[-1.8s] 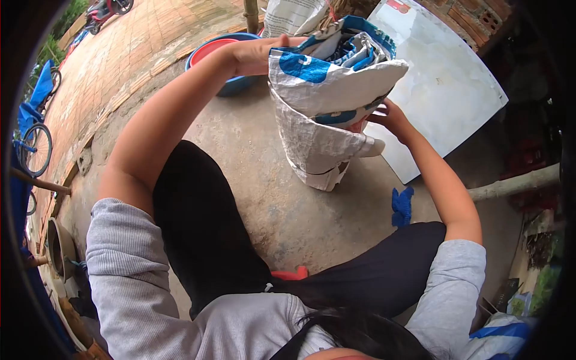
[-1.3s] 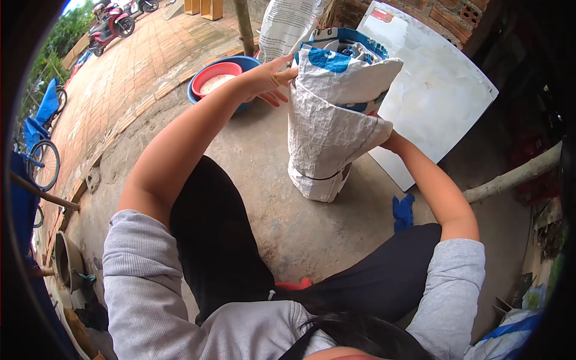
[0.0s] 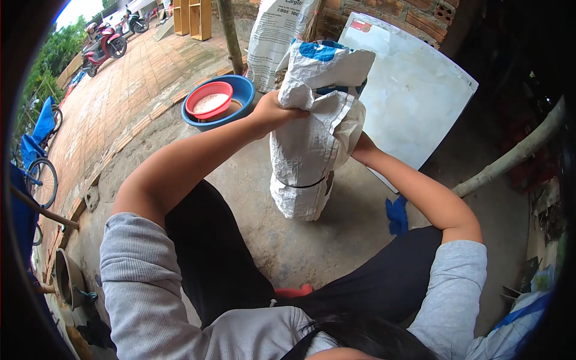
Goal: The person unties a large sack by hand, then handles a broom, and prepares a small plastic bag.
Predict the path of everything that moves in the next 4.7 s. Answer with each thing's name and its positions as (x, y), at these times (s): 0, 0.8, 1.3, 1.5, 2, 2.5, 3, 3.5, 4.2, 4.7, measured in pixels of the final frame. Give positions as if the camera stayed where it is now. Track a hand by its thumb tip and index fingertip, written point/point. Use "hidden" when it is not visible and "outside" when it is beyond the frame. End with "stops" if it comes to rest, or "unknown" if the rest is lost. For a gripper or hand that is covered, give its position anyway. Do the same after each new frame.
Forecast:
rolled white woven sack bundle tied with black cord: (313, 133) (290, 152) (323, 114) (331, 121) (318, 151) (325, 148) (373, 149) (349, 146) (356, 116) (369, 96)
left hand: (307, 117)/(305, 101) (237, 77)/(242, 79) (256, 78)/(269, 87) (286, 100)/(294, 89) (289, 93)/(279, 81) (284, 82)/(297, 69) (343, 75)/(337, 56) (336, 103)/(331, 92) (336, 101)/(330, 89) (330, 98)/(317, 75)
right hand: (331, 142)/(330, 127) (347, 102)/(323, 113) (363, 97)/(362, 91) (372, 98)/(370, 96) (360, 132)/(381, 94) (371, 113)/(378, 89) (410, 113)/(415, 95) (384, 141)/(393, 122) (385, 140)/(396, 114) (394, 129)/(404, 106)

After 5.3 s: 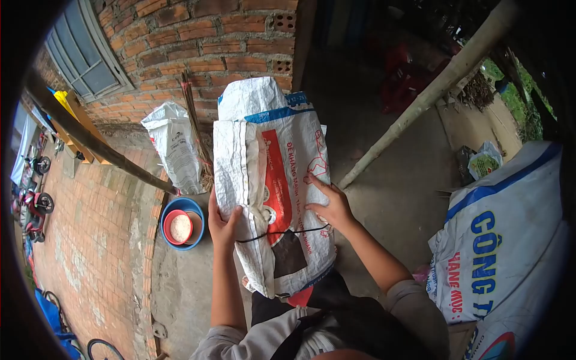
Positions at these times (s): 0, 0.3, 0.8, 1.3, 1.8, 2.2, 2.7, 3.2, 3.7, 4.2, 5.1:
rolled white woven sack bundle tied with black cord: (275, 189) (285, 172) (349, 176) (409, 188) (434, 189) (440, 170) (450, 154) (459, 135) (460, 138) (461, 148) (465, 171)
left hand: (240, 208)/(218, 188) (234, 209)/(222, 185) (310, 207)/(305, 167) (433, 191)/(435, 162) (465, 172)/(468, 157) (463, 128)/(463, 121) (470, 104)/(471, 101) (483, 94)/(484, 91) (485, 95)/(488, 95) (492, 111)/(495, 114) (512, 118)/(515, 120)
right hand: (310, 207)/(312, 175) (330, 215)/(334, 175) (396, 253)/(435, 225) (472, 244)/(492, 229) (490, 224)/(496, 224) (495, 169)/(502, 165) (491, 145)/(492, 142) (495, 128)/(496, 127) (493, 124)/(492, 125) (493, 128)/(489, 131) (509, 121)/(515, 125)

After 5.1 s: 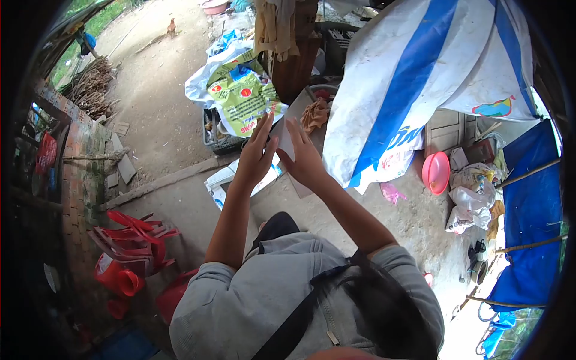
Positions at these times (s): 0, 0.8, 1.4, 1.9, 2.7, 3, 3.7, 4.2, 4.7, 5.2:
left hand: (276, 138)/(271, 116) (392, 180)/(407, 165) (421, 265)/(443, 260) (450, 274)/(465, 263) (485, 257)/(493, 252) unknown
right hand: (281, 149)/(290, 121) (371, 208)/(405, 208) (381, 305)/(399, 321) (440, 271)/(468, 268) (479, 265)/(492, 272) (479, 272)/(490, 279) (488, 293)/(494, 299) unknown

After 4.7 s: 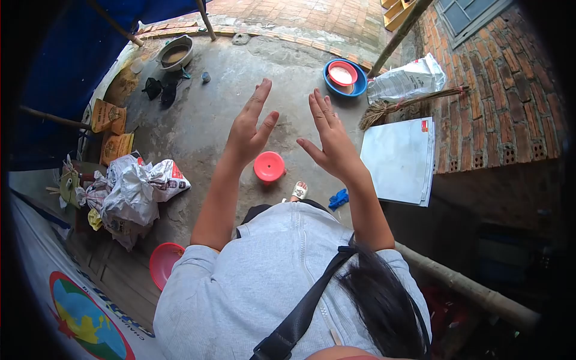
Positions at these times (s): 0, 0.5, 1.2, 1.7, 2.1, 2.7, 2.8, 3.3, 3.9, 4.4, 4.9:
left hand: (276, 114)/(267, 84) (305, 59)/(301, 36) (322, 13)/(326, 1) (342, 31)/(345, 16) (358, 38)/(363, 24) (375, 28)/(383, 22) (379, 30)/(387, 25) (418, 58)/(425, 55) (457, 77)/(457, 78) (456, 99)/(454, 95) (438, 81)/(439, 81)

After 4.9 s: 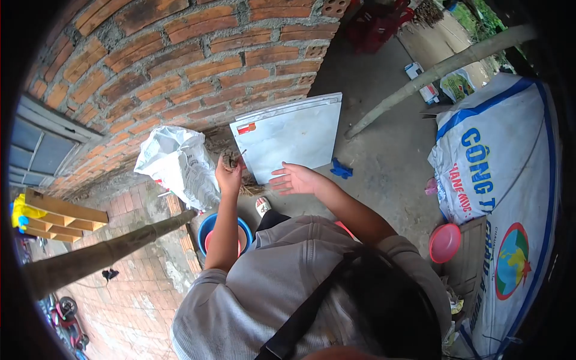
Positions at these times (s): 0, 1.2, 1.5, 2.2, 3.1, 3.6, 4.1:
straw hand broom with red binding: (239, 173) (261, 229) (297, 230) (327, 216) (382, 230) (350, 291) (370, 244)
left hand: (239, 159)/(235, 156) (295, 254)/(297, 254) (325, 248)/(332, 249) (351, 243)/(353, 247) (413, 240)/(407, 244) (392, 297)/(385, 297) (398, 276)/(394, 278)
right hand: (282, 163)/(273, 174) (282, 255)/(275, 255) (318, 250)/(315, 252) (341, 234)/(338, 238) (409, 231)/(404, 229) (385, 288)/(383, 287) (395, 261)/(391, 257)

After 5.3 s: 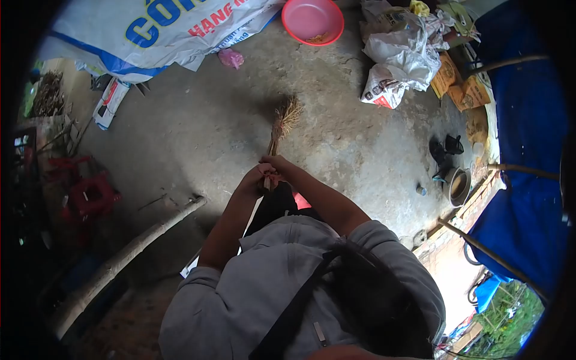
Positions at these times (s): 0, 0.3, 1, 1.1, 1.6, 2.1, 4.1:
straw hand broom with red binding: (275, 144) (293, 142) (305, 125) (290, 125) (269, 80) (182, 112) (114, 144)
left hand: (272, 167)/(275, 168) (305, 159)/(312, 162) (308, 139)/(313, 142) (306, 133)/(308, 134) (276, 98)/(280, 98) (190, 116)/(195, 115) (114, 148)/(114, 149)
right hand: (262, 162)/(261, 162) (292, 153)/(287, 157) (291, 141)/(293, 145) (287, 140)/(290, 142) (269, 100)/(270, 104) (189, 125)/(193, 127) (121, 154)/(122, 155)

